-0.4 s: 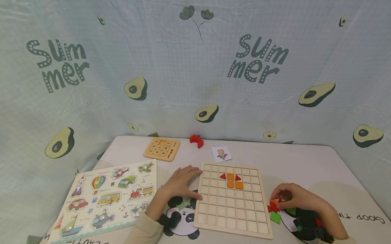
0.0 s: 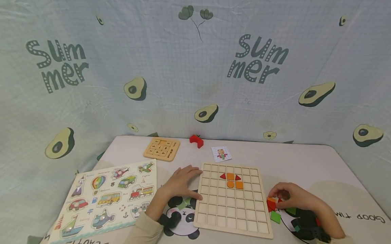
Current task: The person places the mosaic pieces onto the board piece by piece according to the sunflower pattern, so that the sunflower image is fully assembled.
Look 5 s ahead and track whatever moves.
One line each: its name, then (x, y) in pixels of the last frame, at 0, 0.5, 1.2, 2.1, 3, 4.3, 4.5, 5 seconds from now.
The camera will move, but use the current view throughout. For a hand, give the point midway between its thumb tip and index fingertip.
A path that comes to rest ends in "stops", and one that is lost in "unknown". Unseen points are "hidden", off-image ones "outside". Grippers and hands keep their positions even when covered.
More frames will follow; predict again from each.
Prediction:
orange square tile: (272, 200) (273, 201) (276, 197) (273, 194) (253, 193) (223, 185) stops
right hand: (270, 201) (268, 203) (269, 197) (269, 195) (248, 194) (219, 188) stops

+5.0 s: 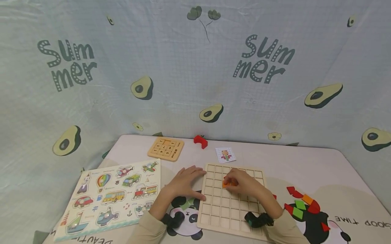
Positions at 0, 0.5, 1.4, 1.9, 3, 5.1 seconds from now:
orange square tile: (307, 199) (307, 199) (307, 199) hidden hidden (293, 192)
right hand: (222, 186) (224, 184) (253, 190) (274, 189) (297, 195) (284, 194)

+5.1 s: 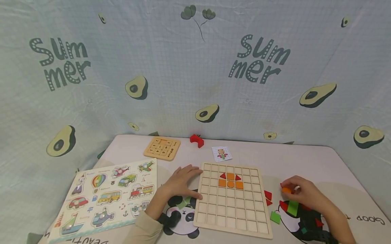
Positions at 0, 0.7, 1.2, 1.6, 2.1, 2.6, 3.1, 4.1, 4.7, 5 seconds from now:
orange square tile: (287, 190) (264, 194) (249, 197) (237, 197) (234, 195) (230, 193) stops
right hand: (279, 192) (258, 194) (243, 198) (232, 198) (230, 198) (227, 196) (229, 196) (257, 191) (265, 202) (264, 203)

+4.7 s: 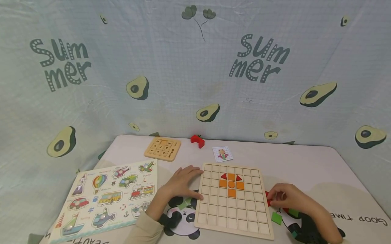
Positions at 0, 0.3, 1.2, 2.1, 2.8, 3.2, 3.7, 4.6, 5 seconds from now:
red triangle tile: (269, 203) (269, 201) (269, 197) (259, 196) (244, 195) (240, 192) stops
right hand: (266, 201) (266, 202) (264, 199) (256, 198) (240, 197) (236, 194) (235, 193) (263, 195) (282, 200)

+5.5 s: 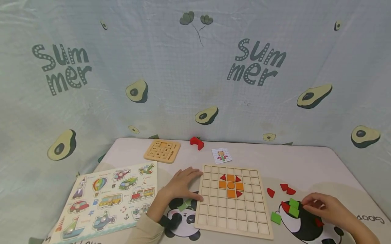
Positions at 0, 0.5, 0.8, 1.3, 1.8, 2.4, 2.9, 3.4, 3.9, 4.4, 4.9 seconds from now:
red triangle tile: (318, 223) (318, 221) (319, 224) (315, 219) (308, 213) (290, 204) (267, 199) (249, 194) (234, 193) (224, 192) (223, 194)
right hand: (299, 205) (310, 218) (311, 222) (308, 218) (304, 213) (286, 205) (262, 201) (244, 196) (229, 195) (220, 193) (221, 197)

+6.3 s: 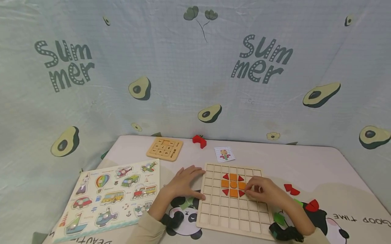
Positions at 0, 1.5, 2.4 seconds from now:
right hand: (243, 192) (283, 200) (293, 204)

